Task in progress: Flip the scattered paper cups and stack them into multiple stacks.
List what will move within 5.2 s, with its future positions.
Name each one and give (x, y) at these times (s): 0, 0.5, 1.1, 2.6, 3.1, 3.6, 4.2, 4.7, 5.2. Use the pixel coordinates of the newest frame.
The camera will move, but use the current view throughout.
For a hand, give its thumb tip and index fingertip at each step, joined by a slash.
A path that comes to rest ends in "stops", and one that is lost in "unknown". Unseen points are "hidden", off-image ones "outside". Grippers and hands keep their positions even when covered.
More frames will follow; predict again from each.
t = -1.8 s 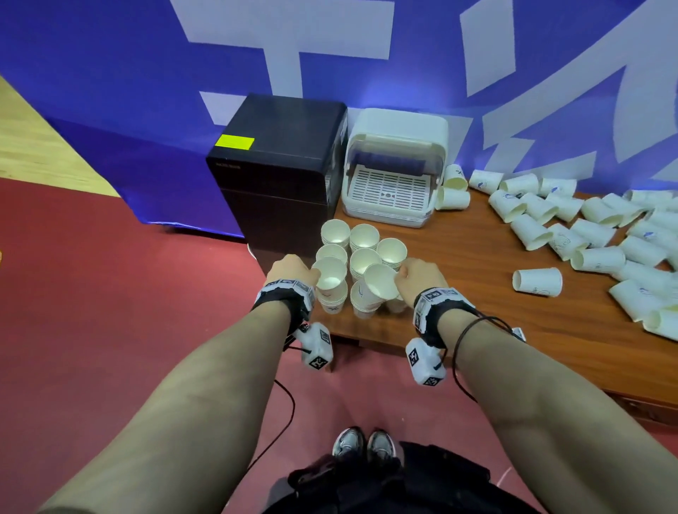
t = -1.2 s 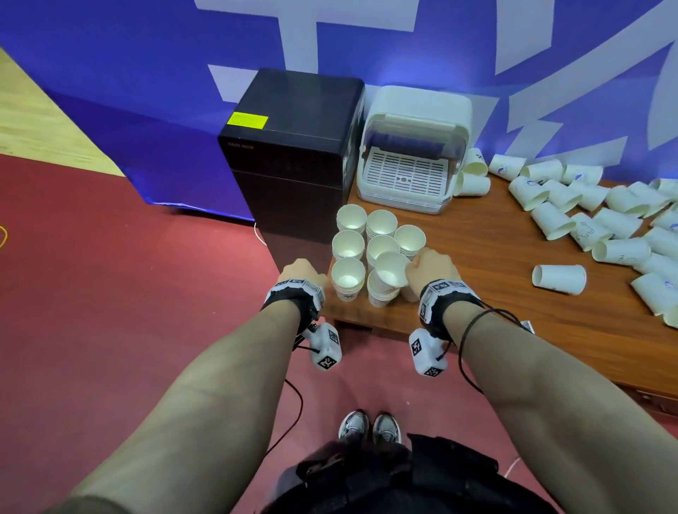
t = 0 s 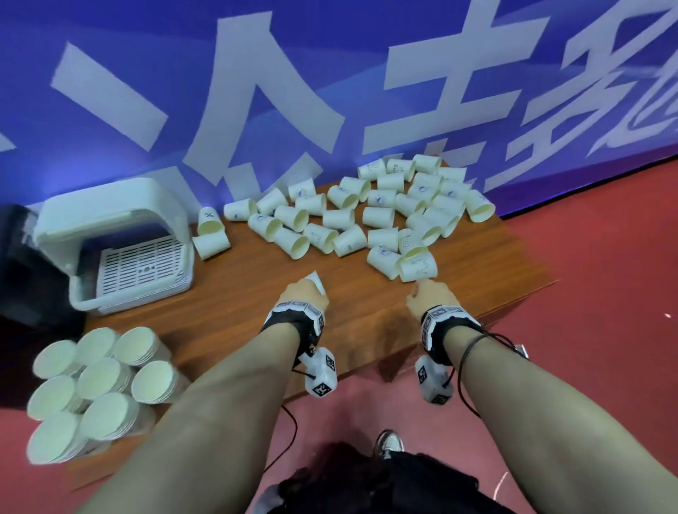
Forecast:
white paper cup with blue logo: (385, 262) (385, 262) (388, 254) (236, 356) (134, 372) (153, 375) stops
white paper cup with line drawing: (418, 267) (418, 267) (417, 268) (267, 331) (181, 333) (170, 319) (130, 330) (138, 342) (138, 342)
left hand: (320, 297)/(316, 302) (381, 264)/(372, 268) (402, 258)/(389, 258) (219, 364)/(212, 369) (113, 389)/(104, 403) (135, 390)/(133, 399) (120, 383)/(133, 382) (120, 361)/(128, 366) (232, 293)/(239, 295)
right hand: (415, 296)/(419, 302) (461, 271)/(463, 274) (436, 267)/(436, 269) (278, 310)/(269, 313) (185, 311)/(178, 314) (172, 299)/(165, 300) (133, 308)/(125, 309) (150, 290)/(153, 301) (296, 252)/(299, 264)

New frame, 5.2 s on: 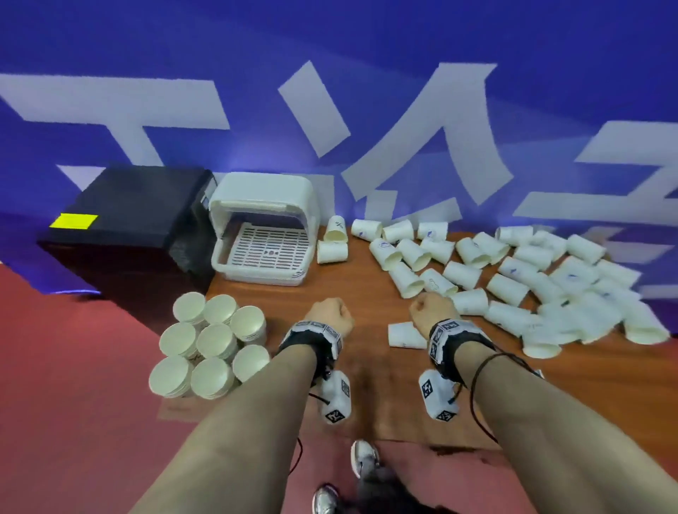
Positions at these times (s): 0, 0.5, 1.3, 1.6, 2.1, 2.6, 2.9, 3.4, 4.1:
white paper cup: hidden hidden (577, 304) (577, 304) (577, 304) (577, 304) (577, 307) (579, 305) (582, 292)
white paper cup: hidden hidden (614, 277) (614, 277) (614, 277) (614, 277) (610, 275) (627, 275) (644, 272)
left hand: (347, 321)/(351, 324) (497, 363)/(497, 369) outside outside (662, 298)/(654, 303) (647, 294)/(629, 289) (637, 294)/(622, 289) (625, 280)/(617, 280) (639, 276)/(637, 285)
right hand: (419, 305)/(417, 317) (587, 372)/(587, 391) outside outside outside (641, 277)/(631, 271) (639, 269)/(631, 270) (650, 267)/(645, 271) (668, 266)/(666, 273)

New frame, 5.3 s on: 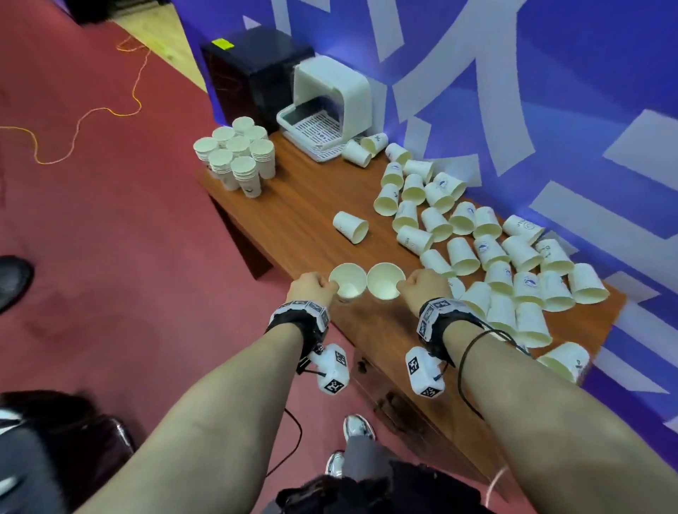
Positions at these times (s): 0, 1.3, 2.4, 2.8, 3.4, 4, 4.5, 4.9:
white paper cup: (347, 282) (270, 141) (243, 121) stops
white paper cup: (386, 281) (289, 142) (258, 123) (255, 128) stops
left hand: (329, 284)/(323, 292) (253, 131)/(244, 134) (225, 111)/(226, 116) (225, 115)/(223, 118) (250, 120)/(249, 128) (295, 153)/(291, 156) (362, 221)/(356, 222) (400, 241)/(394, 242)
right hand: (402, 286)/(406, 295) (290, 131)/(293, 145) (262, 111)/(258, 118) (258, 116)/(256, 124) (276, 134)/(274, 140) (319, 181)/(315, 185) (414, 264)/(416, 266) (441, 297)/(457, 288)

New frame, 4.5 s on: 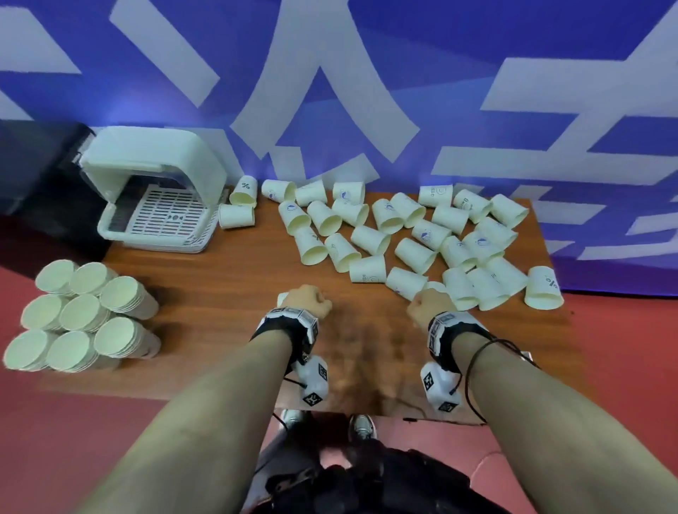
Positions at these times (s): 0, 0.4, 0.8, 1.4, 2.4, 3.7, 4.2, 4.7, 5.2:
white paper cup: (406, 283) (406, 283) (406, 283) (408, 286) (373, 300) (36, 309) (28, 302) (44, 312) (43, 312)
white paper cup printed HELLO: (435, 289) (435, 289) (435, 289) (432, 302) (407, 306) (61, 295) (76, 296) (78, 304) (79, 312)
left hand: (327, 302)/(322, 308) (376, 292)/(370, 296) (421, 296)/(412, 267) (424, 296)/(409, 278) (359, 290)/(353, 291) outside outside outside/(6, 326) (30, 308)/(38, 316)
right hand: (409, 307)/(413, 309) (451, 319)/(452, 296) (441, 311)/(442, 281) (442, 316)/(438, 284) (421, 291)/(429, 301) (68, 276)/(70, 282) (81, 279)/(86, 284) (77, 287)/(91, 291) (96, 296)/(106, 301)

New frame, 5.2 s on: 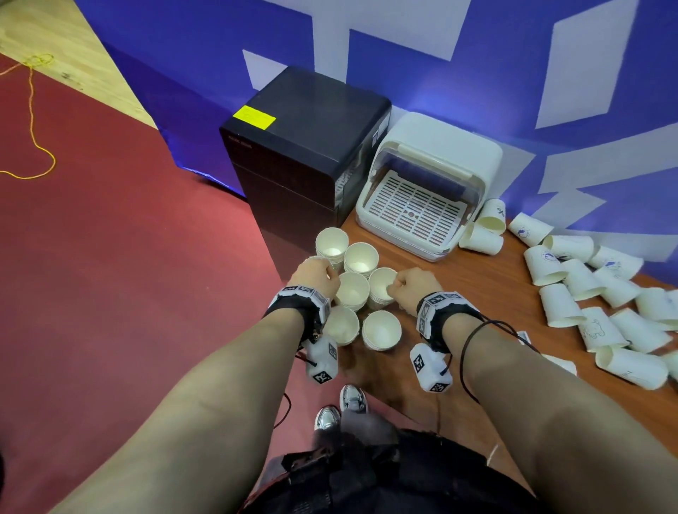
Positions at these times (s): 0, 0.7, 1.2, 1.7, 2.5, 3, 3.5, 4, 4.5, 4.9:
white paper cup: (561, 366) (561, 366) (561, 366) (567, 375) (549, 389) (482, 358) (332, 339) (294, 306) (303, 302) (302, 309)
white paper cup with dark print: (631, 367) (631, 367) (631, 367) (626, 365) (592, 365) (510, 335) (374, 322) (348, 309) (346, 315) (343, 318)
left hand: (330, 273)/(331, 283) (499, 322)/(493, 322) (580, 378)/(554, 355) (584, 382)/(550, 358) (535, 385)/(526, 389) (466, 347)/(461, 358) (314, 338)/(308, 348) (282, 311)/(278, 320) (294, 305)/(290, 312) (289, 322)/(287, 322)
right hand: (390, 289)/(396, 296) (564, 360)/(567, 373) outside (643, 368)/(646, 370) (613, 377)/(600, 364) (519, 356)/(517, 345) (388, 342)/(381, 337) (361, 331)/(352, 327) (359, 331)/(351, 324) (350, 334)/(347, 330)

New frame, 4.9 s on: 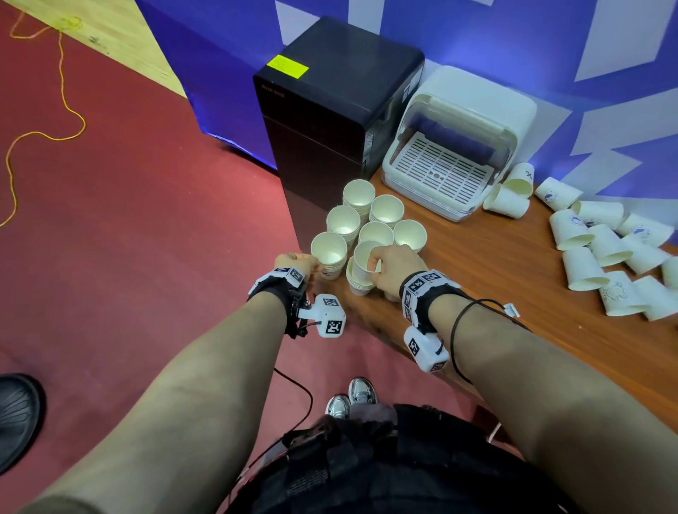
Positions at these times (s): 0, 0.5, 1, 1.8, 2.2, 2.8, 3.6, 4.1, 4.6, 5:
left hand: (315, 262)/(315, 261) (319, 273)/(317, 271) (420, 312)/(421, 315) outside outside outside outside outside outside outside
right hand: (375, 273)/(371, 269) (384, 280)/(374, 275) (480, 334)/(470, 335) outside outside outside outside outside outside outside

